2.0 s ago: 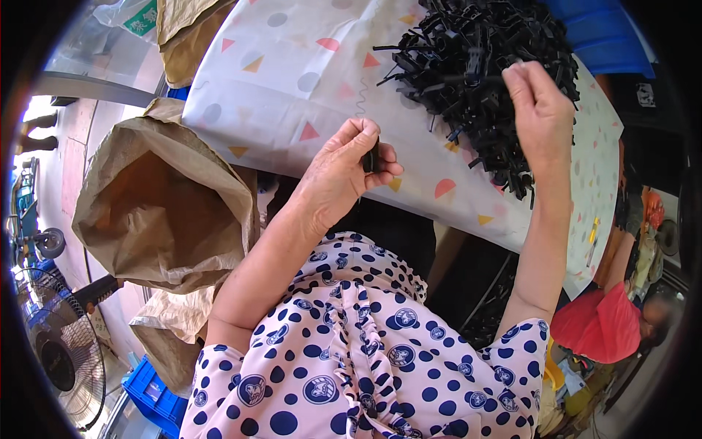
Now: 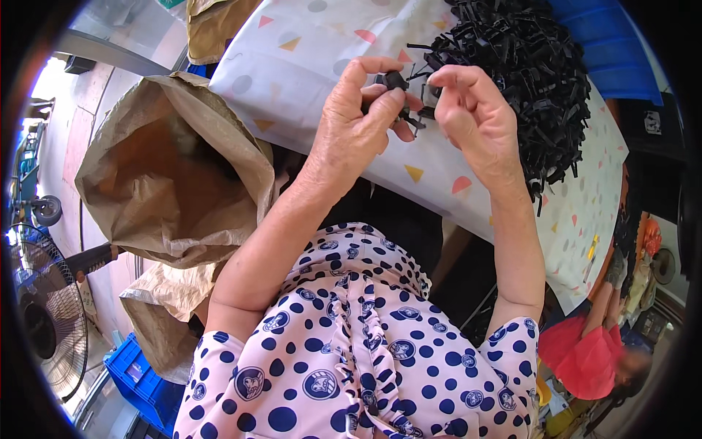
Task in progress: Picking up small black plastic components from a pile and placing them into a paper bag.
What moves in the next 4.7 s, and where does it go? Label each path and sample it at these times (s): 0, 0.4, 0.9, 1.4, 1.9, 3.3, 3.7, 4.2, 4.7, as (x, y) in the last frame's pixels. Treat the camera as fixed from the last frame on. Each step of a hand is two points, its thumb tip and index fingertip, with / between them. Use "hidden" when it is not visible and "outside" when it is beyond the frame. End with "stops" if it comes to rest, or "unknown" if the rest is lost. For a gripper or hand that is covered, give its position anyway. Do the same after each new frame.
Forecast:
small black plastic component: (393, 82) (430, 138) (421, 158) (406, 151) (412, 140) (374, 146) (366, 160) hidden hidden
small black plastic component: hidden hidden (435, 114) (435, 114) (435, 114) (435, 114) (435, 114) (425, 103) (379, 204)
left hand: (402, 98)/(402, 73) (430, 156)/(437, 118) (425, 179)/(430, 146) (406, 165)/(410, 137) (424, 153)/(425, 131) (369, 165)/(382, 124) (358, 171)/(376, 140) (213, 164)/(210, 142) (372, 196)/(401, 169)
right hand: (421, 116)/(426, 85) (438, 141)/(445, 127) (447, 170)/(430, 166) (418, 162)/(407, 157) (446, 160)/(431, 153) (387, 153)/(366, 135) (382, 152)/(366, 142) (432, 113)/(439, 96) (409, 193)/(391, 178)

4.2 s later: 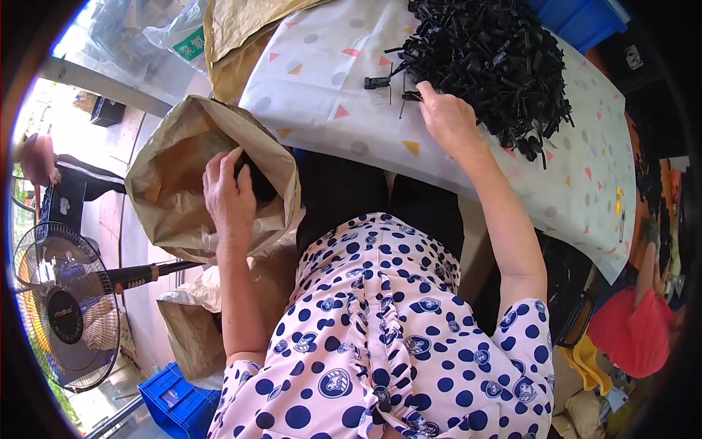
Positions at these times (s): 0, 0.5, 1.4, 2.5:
small black plastic component: (414, 97) (379, 169) (381, 161) (370, 141)
left hand: (245, 165)/(241, 147) (372, 163)/(397, 145) (394, 174)/(388, 148) (384, 153)/(380, 130)
right hand: (423, 105)/(425, 90) (411, 166)/(389, 151) (407, 170)/(398, 170) (410, 153)/(402, 146)

